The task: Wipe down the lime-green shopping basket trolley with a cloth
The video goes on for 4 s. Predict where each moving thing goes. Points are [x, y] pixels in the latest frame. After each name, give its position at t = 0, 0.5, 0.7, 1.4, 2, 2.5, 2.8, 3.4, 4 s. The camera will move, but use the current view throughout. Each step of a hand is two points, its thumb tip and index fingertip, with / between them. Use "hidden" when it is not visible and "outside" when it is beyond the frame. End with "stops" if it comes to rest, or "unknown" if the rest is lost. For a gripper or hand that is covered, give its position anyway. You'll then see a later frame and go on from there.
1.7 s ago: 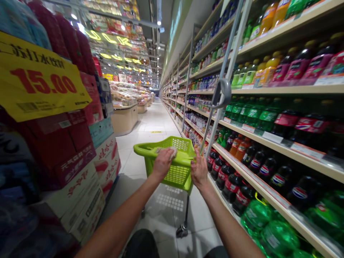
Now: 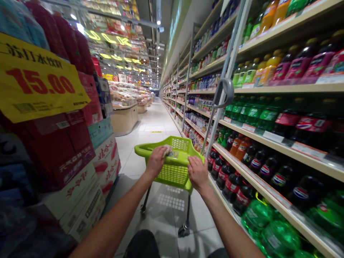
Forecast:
lime-green shopping basket trolley: [171, 164] [172, 164] [174, 163] [181, 161] [181, 162] [181, 167] [181, 169] [189, 178] [188, 183]
pale crumpled cloth: [166, 150] [156, 149] [176, 154] [179, 157] [184, 164] [193, 167] [191, 166] [181, 173] [168, 174]
left hand: [166, 154]/[169, 149] [157, 153]/[160, 147] [171, 157]/[176, 152] [176, 161]/[179, 157] [186, 165]/[188, 162] [191, 169]/[193, 164] [191, 168]/[193, 165] [181, 179]/[185, 173] [161, 181]/[167, 175]
right hand: [189, 164]/[187, 158] [190, 164]/[188, 157] [187, 163]/[187, 156] [191, 160]/[192, 152] [199, 162]/[195, 156] [209, 171]/[205, 164] [218, 174]/[214, 167] [217, 183]/[218, 174] [211, 185]/[212, 175]

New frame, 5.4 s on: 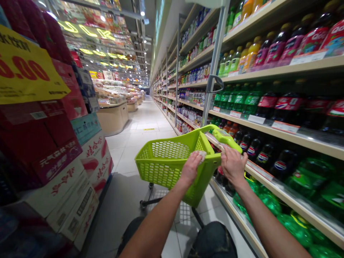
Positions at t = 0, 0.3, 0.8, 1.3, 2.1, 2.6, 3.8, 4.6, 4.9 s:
lime-green shopping basket trolley: [181, 163] [181, 162] [180, 161] [180, 161] [177, 162] [175, 161] [175, 161] [176, 162] [171, 162]
pale crumpled cloth: [201, 156] [209, 155] [217, 154] [204, 162] [184, 162] [158, 164] [155, 166] [166, 178] [174, 181]
left hand: [193, 164]/[201, 157] [204, 162]/[211, 156] [215, 165]/[219, 159] [212, 175]/[217, 172] [179, 174]/[185, 170] [152, 174]/[158, 168] [154, 174]/[160, 164] [162, 183]/[168, 172] [169, 176]/[170, 167]
right hand: [222, 153]/[222, 146] [223, 154]/[222, 147] [228, 153]/[225, 145] [228, 154]/[225, 146] [227, 158]/[224, 150] [227, 159]/[224, 152] [227, 158]/[224, 151] [227, 157]/[226, 150] [188, 179]/[188, 166]

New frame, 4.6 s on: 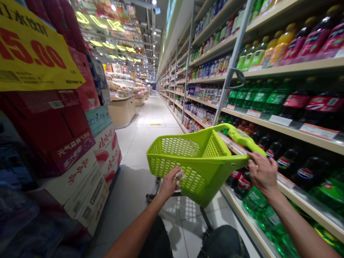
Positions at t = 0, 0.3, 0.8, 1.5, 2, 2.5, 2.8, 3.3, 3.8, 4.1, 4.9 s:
pale crumpled cloth: [179, 177] [190, 182] [190, 181] [218, 164] [212, 160] [194, 167] [180, 164] [158, 162] [175, 167] [184, 160] [191, 172]
left hand: [175, 181]/[181, 171] [185, 176]/[184, 166] [184, 179]/[198, 179] [177, 171]/[178, 155] [176, 172]/[177, 157] [166, 173]/[168, 158] [161, 171]/[164, 159] [147, 172]/[153, 158] [156, 169]/[163, 156] [165, 170]/[171, 157] [177, 172]/[183, 159]
right hand: [251, 161]/[248, 153] [206, 181]/[206, 167] [189, 188]/[189, 175] [219, 176]/[212, 168] [214, 176]/[206, 169] [196, 179]/[188, 174] [183, 175]/[175, 170] [160, 174]/[154, 169] [176, 175]/[170, 172] [189, 172]/[181, 168] [197, 181]/[188, 176]

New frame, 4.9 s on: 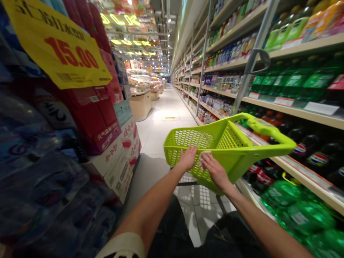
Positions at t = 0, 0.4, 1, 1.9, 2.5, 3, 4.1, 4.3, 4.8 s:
pale crumpled cloth: [204, 159] [212, 155] [235, 166] [265, 158] [232, 161] [216, 167] [183, 152] [174, 157] [166, 154]
left hand: [191, 159]/[197, 148] [193, 160]/[201, 149] [203, 160]/[211, 148] [215, 163]/[222, 149] [205, 163]/[211, 149] [194, 162]/[200, 149] [167, 156]/[173, 146] [164, 155]/[169, 145] [160, 153]/[165, 142]
right hand: [210, 168]/[201, 163] [215, 166]/[207, 161] [239, 173]/[230, 165] [269, 173]/[259, 160] [236, 170]/[225, 162] [219, 170]/[211, 163] [181, 162]/[178, 159] [174, 164]/[170, 160] [168, 160]/[165, 156]

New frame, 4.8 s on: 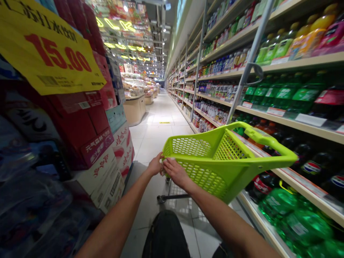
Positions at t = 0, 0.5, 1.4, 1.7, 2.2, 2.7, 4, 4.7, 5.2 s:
pale crumpled cloth: [164, 166] [169, 158] [204, 162] [225, 161] [287, 154] [259, 159] [253, 163] [248, 160] [248, 161]
left hand: [159, 165]/[163, 152] [157, 165]/[164, 155] [179, 169]/[184, 159] [184, 172]/[189, 160] [206, 178]/[210, 161] [216, 179]/[218, 161] [216, 179]/[219, 161] [245, 161]/[247, 157] [247, 165]/[249, 159]
right hand: [168, 173]/[164, 168] [168, 166]/[164, 161] [205, 166]/[199, 160] [230, 167]/[219, 160] [287, 170]/[274, 156] [275, 172]/[260, 160] [259, 176]/[246, 164] [259, 171]/[246, 162] [264, 161]/[254, 154]

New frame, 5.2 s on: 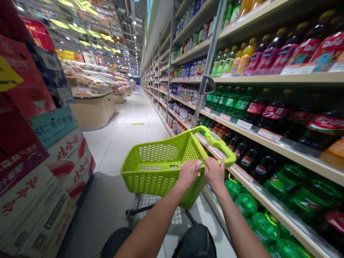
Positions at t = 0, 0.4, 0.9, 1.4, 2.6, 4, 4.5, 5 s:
lime-green shopping basket trolley: [172, 167] [173, 168] [175, 170] [179, 171] [177, 170] [175, 168] stops
pale crumpled cloth: [198, 166] [177, 169] [162, 173] [145, 174] [132, 173] [147, 169] [156, 169] [144, 171]
left hand: [197, 170]/[199, 164] [175, 173]/[179, 166] [158, 175]/[163, 170] [141, 178]/[147, 171] [132, 178]/[137, 169] [145, 178]/[149, 167] [157, 175]/[163, 168] [142, 177]/[149, 168]
right hand: [209, 165]/[202, 159] [195, 169]/[189, 164] [184, 174]/[179, 169] [184, 177]/[180, 170] [181, 175]/[178, 167] [177, 174]/[176, 164] stops

